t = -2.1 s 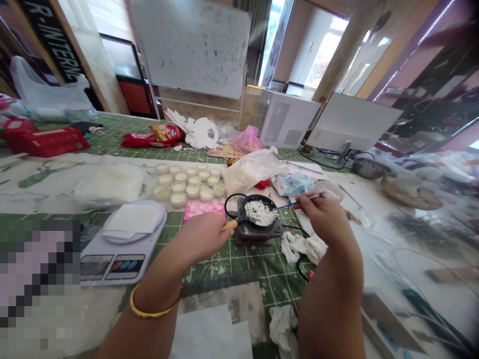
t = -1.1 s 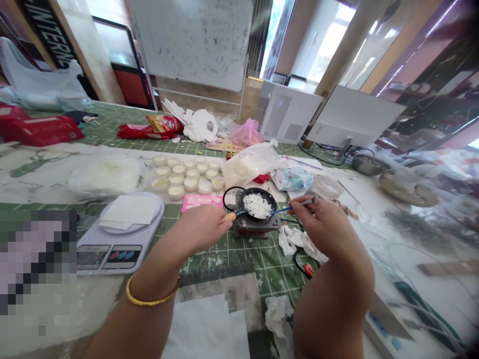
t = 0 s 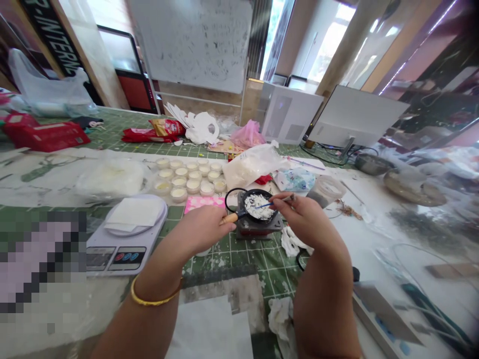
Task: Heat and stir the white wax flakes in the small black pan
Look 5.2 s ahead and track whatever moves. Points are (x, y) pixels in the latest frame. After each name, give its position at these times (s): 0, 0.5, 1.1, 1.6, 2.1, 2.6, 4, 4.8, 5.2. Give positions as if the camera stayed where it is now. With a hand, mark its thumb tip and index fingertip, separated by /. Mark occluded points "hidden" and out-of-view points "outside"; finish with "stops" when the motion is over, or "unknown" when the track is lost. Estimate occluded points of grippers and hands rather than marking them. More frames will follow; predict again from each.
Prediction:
thin blue stirring stick: (272, 203) (287, 197) (278, 194) (266, 198) (281, 202) (278, 195) (286, 208) (273, 205) (283, 204)
right hand: (278, 199)/(273, 202) (287, 196)/(283, 198) (280, 195)/(280, 195) (272, 201)/(272, 201) (277, 201)/(273, 204) (284, 194)/(279, 197) (284, 203)/(281, 211) (281, 202)/(276, 210) (288, 200)/(285, 208)

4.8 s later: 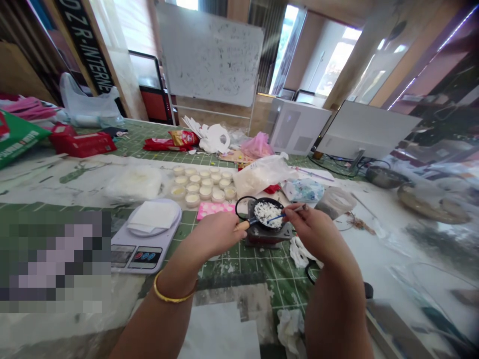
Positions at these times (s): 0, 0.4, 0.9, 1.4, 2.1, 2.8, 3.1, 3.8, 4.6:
thin blue stirring stick: (284, 214) (295, 214) (297, 203) (299, 216) (278, 216) (294, 217) (298, 215) (291, 225) (278, 210)
right hand: (293, 213)/(288, 220) (299, 211)/(296, 218) (303, 203)/(297, 206) (299, 210)/(295, 218) (284, 218)/(277, 216) (297, 216)/(291, 220) (304, 213)/(297, 214) (293, 223)/(288, 225) (282, 211)/(275, 208)

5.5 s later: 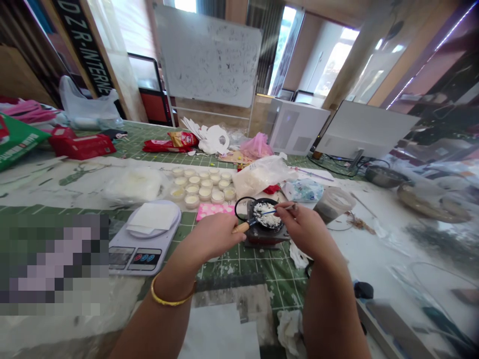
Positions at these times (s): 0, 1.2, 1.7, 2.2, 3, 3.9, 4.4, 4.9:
thin blue stirring stick: (275, 210) (269, 207) (279, 203) (284, 205) (289, 208) (300, 213) (289, 226) (269, 215)
right hand: (279, 207)/(275, 209) (274, 207)/(268, 206) (280, 203)/(274, 203) (289, 205)/(283, 205) (294, 206)/(288, 209) (306, 211)/(302, 217) (291, 224)/(284, 224) (275, 216)/(268, 215)

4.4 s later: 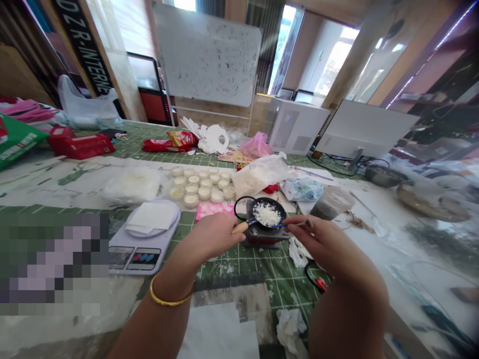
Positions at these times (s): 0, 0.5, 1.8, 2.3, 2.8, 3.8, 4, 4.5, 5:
thin blue stirring stick: (288, 225) (268, 214) (277, 204) (285, 204) (288, 209) (287, 209) (286, 210) (286, 207) (283, 207)
right hand: (290, 224)/(283, 223) (275, 216)/(268, 214) (280, 205)/(273, 203) (286, 204)/(281, 204) (291, 206)/(285, 208) (290, 209)/(284, 210) (287, 210)/(281, 210) (287, 209)/(281, 209) (283, 207)/(277, 206)

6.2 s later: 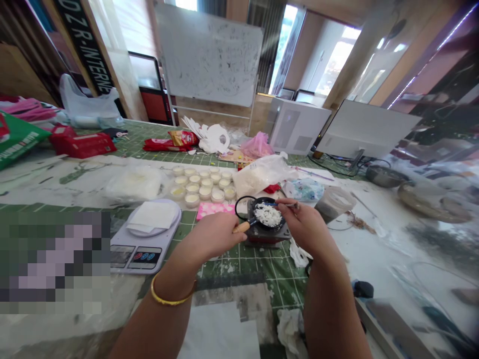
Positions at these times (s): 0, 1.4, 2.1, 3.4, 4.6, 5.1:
thin blue stirring stick: (279, 205) (282, 213) (295, 212) (284, 210) (291, 203) (296, 213)
right hand: (279, 206)/(274, 205) (285, 209)/(281, 214) (298, 206)/(295, 213) (288, 210)/(285, 211) (290, 201)/(286, 204) (296, 209)/(293, 217)

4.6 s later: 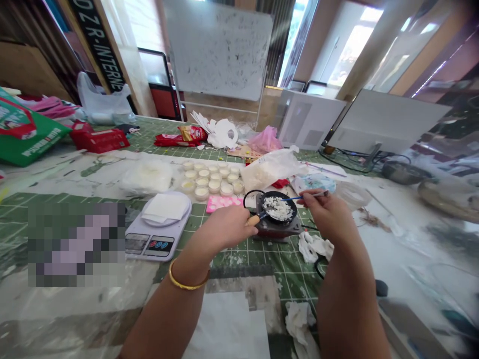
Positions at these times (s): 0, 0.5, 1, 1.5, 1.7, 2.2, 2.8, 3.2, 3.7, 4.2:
thin blue stirring stick: (302, 196) (307, 207) (293, 202) (306, 205) (293, 203) (304, 201) (307, 196) (310, 199) (313, 208) (288, 210)
left hand: (259, 228)/(244, 232) (254, 228)/(242, 233) (265, 220)/(256, 214) (267, 218)/(258, 224) (258, 213)/(251, 221) (259, 211)/(248, 222) stops
right hand: (301, 195)/(297, 198) (308, 202)/(304, 211) (301, 202)/(299, 204) (306, 203)/(304, 205) (301, 205)/(297, 205) (307, 199)/(301, 202) (313, 195)/(306, 199) (318, 199)/(309, 203) (316, 206)/(309, 211) (294, 209)/(285, 212)

